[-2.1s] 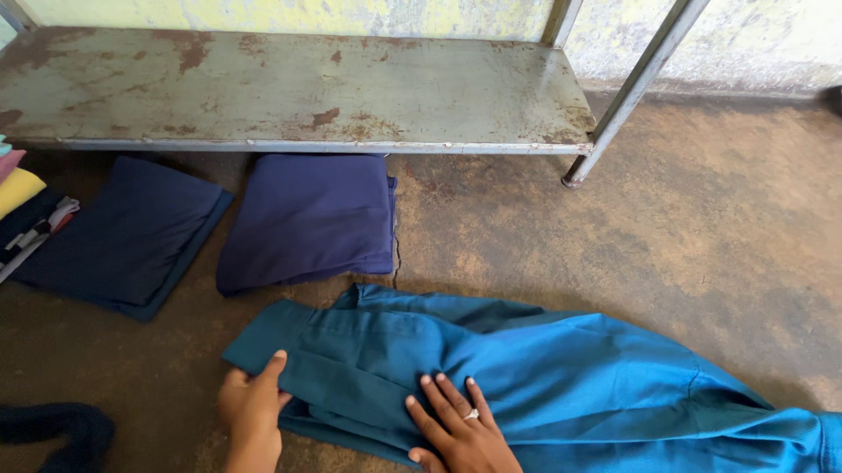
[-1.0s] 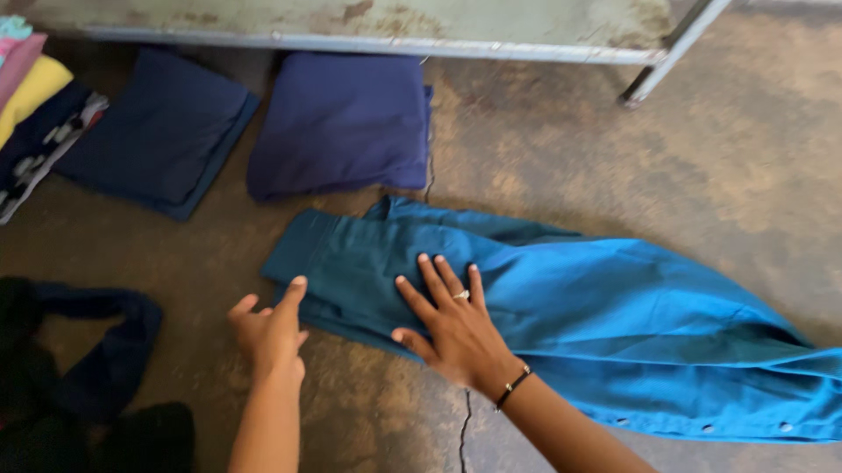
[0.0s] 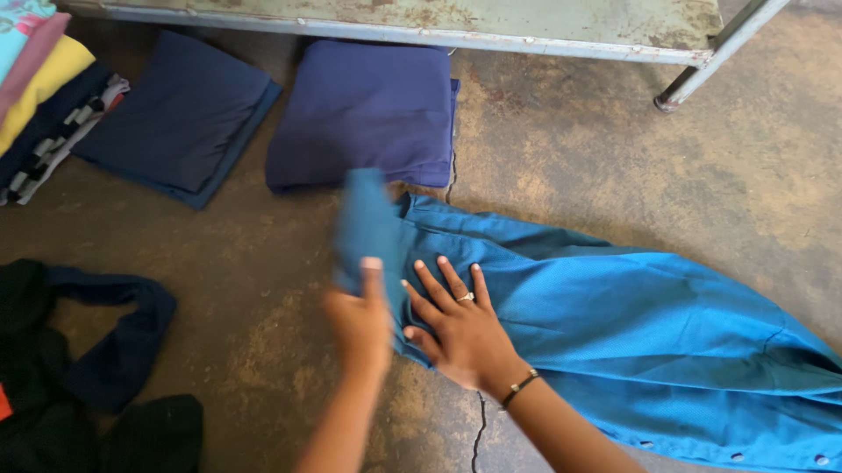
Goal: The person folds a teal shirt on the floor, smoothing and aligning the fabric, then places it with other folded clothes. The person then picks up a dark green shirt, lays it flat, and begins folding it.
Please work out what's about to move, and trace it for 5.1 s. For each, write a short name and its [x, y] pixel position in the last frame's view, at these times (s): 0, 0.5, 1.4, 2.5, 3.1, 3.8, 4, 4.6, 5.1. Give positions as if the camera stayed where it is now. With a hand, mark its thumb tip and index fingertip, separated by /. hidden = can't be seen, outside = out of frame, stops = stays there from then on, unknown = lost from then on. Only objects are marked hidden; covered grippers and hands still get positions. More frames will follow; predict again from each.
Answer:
teal button-up shirt: [559, 326] [608, 337] [635, 341] [620, 337] [617, 334] [656, 344] [656, 344] [656, 344] [633, 346]
left hand: [373, 265]/[370, 265] [493, 337]/[506, 286] [529, 287]/[523, 247] [715, 387]/[740, 360] [721, 433]/[721, 392] [649, 354]/[646, 294] [660, 349]/[660, 290] [654, 353]/[657, 302] [677, 377]/[732, 359]
right hand: [414, 333]/[414, 289] [507, 281]/[502, 272] [534, 305]/[555, 263] [651, 403]/[665, 366] [712, 409]/[724, 387] [633, 318]/[657, 278] [738, 347]/[780, 320] [794, 362]/[831, 338] outside

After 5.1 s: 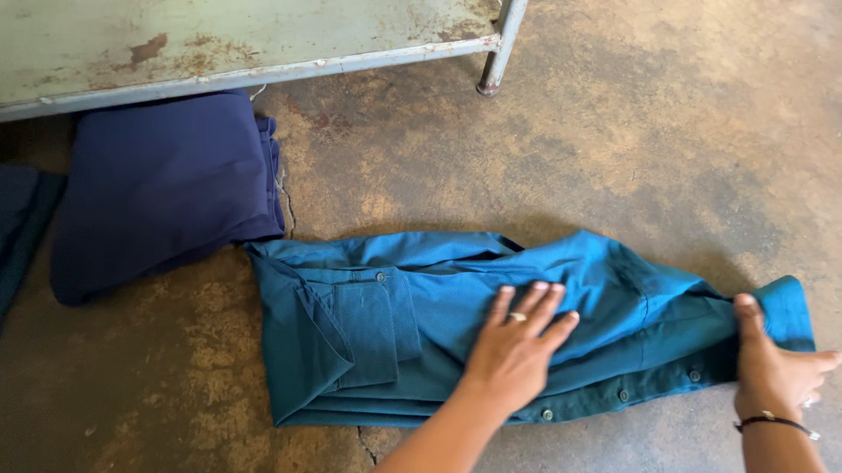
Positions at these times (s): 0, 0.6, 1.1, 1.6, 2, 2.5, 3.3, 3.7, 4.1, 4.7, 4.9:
teal button-up shirt: [507, 326] [505, 330] [456, 327] [448, 327] [448, 327] [448, 327] [457, 330] [469, 330] [462, 324] stops
left hand: [543, 344]/[578, 312] [623, 374]/[639, 358] [547, 448]/[544, 437] [537, 352]/[530, 300] [398, 341]/[337, 280] [358, 361]/[342, 305] [364, 366]/[363, 307] [409, 358]/[386, 315] [412, 394]/[404, 344] [341, 300]/[336, 264] [358, 279]/[357, 248]
right hand: [740, 300]/outside [756, 313]/[768, 297] [551, 364]/[550, 338] [567, 319]/[590, 279] [604, 308]/[641, 290] [586, 304]/[625, 273] [390, 313]/[411, 288] [334, 344]/[322, 290] [350, 271]/[352, 227] [348, 350]/[343, 304] [346, 353]/[346, 312]

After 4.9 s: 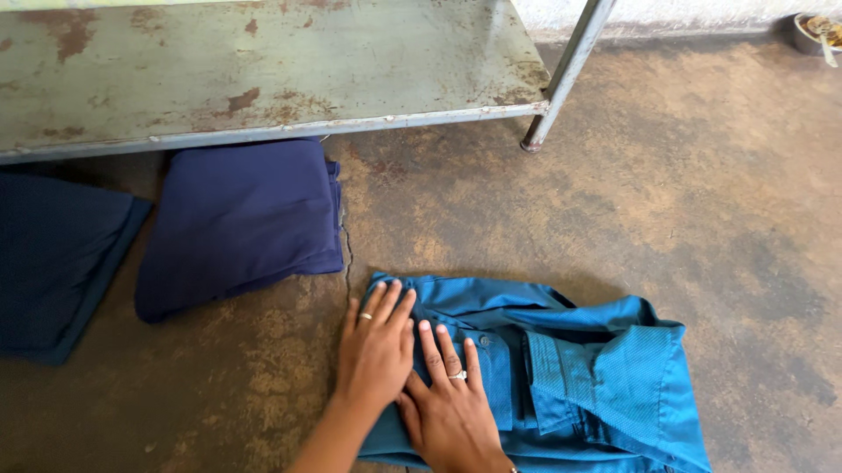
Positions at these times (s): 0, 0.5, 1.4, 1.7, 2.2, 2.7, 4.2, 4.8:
teal button-up shirt: [526, 377] [526, 377] [526, 377] [526, 377] [506, 377] [451, 362] [418, 366] [421, 366]
left hand: [412, 323]/[411, 292] [413, 339]/[414, 306] [524, 425]/[536, 356] [522, 426]/[534, 371] [503, 360]/[507, 331] [353, 282]/[383, 285] [317, 306]/[323, 343] [336, 311]/[346, 340]
right hand: [398, 397]/[400, 355] [409, 398]/[408, 348] [514, 391]/[542, 360] [641, 384]/[680, 371] [616, 364]/[635, 319] [417, 381]/[474, 283] [495, 297]/[496, 278] [498, 295]/[489, 292]

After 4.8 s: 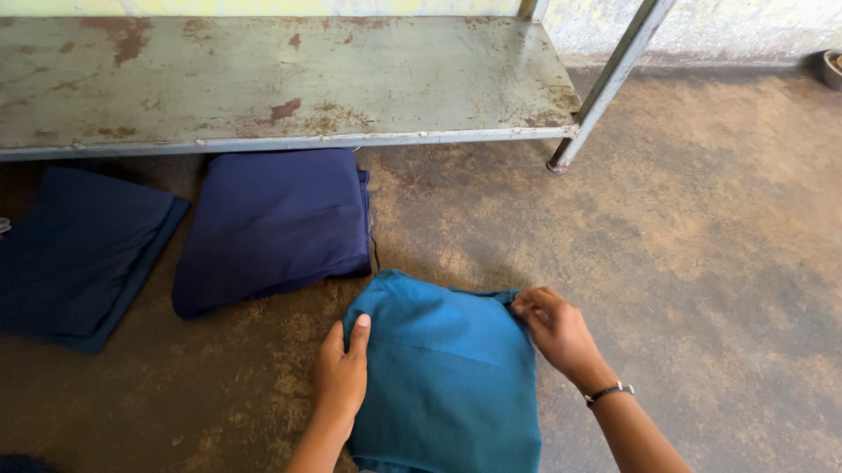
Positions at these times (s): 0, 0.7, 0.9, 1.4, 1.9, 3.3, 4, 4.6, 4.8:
teal button-up shirt: [445, 376] [444, 377] [443, 384] [446, 382] [451, 389] stops
left hand: [365, 315]/[371, 344] [361, 314]/[367, 335] [364, 313]/[370, 337] [363, 313]/[351, 319] [387, 320]/[368, 291] [422, 343]/[415, 306] stops
right hand: [522, 311]/[513, 308] [531, 312]/[516, 304] [516, 324]/[506, 319] [518, 303]/[520, 315] [510, 342]/[517, 309] [546, 322]/[534, 318] [540, 316]/[538, 322] [480, 363]/[485, 324] [562, 330]/[589, 302]

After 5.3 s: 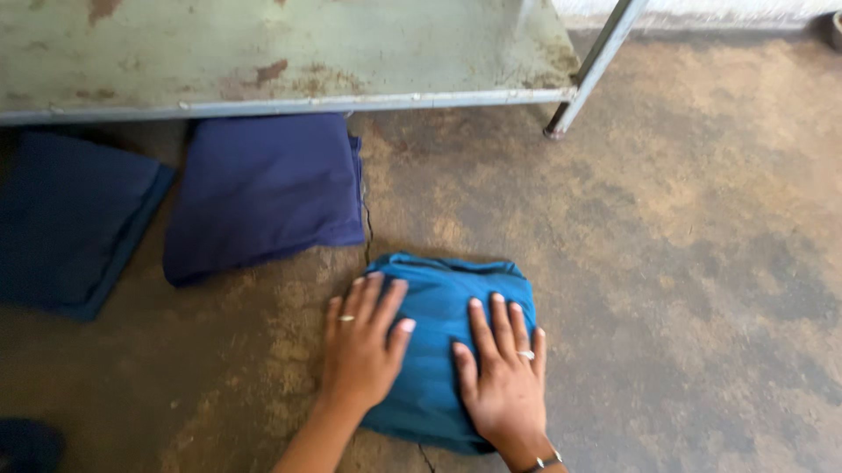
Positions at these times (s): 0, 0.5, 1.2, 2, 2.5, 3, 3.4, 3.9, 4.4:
teal button-up shirt: [445, 352] [438, 353] [440, 347] [463, 373] [461, 358] [464, 362] [464, 362] [463, 356] [460, 355]
left hand: [408, 320]/[395, 278] [387, 323]/[379, 336] [403, 320]/[402, 327] [415, 338]/[419, 348] [399, 309]/[377, 318] [416, 312]/[404, 280] [459, 317]/[449, 282] [459, 316]/[447, 275] [456, 314]/[445, 285]
right hand: [462, 348]/[479, 304] [491, 356]/[503, 315] [426, 369]/[450, 318] [423, 381]/[436, 346] [486, 371]/[492, 342] [480, 307]/[490, 277] [500, 303]/[510, 281] [514, 283]/[517, 275] [459, 298]/[476, 292]

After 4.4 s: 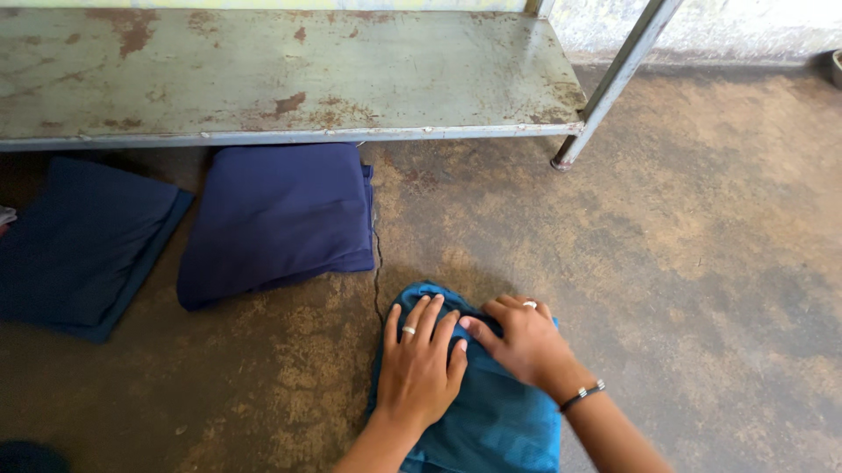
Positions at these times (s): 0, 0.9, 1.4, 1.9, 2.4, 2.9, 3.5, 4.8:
teal button-up shirt: [467, 384] [461, 384] [461, 381] [462, 385] [467, 392] [467, 392] [476, 366] [457, 188]
left hand: [463, 341]/[452, 311] [477, 345]/[470, 306] [477, 342]/[469, 303] [479, 345]/[469, 305] [433, 345]/[429, 306] [433, 358]/[399, 313] [423, 339]/[415, 330] [412, 200]/[411, 163]
right hand: [466, 324]/[482, 318] [494, 356]/[500, 324] [521, 467]/[535, 443] outside/[539, 445] outside [505, 380]/[531, 340] [536, 369]/[515, 354] [436, 230]/[443, 192]

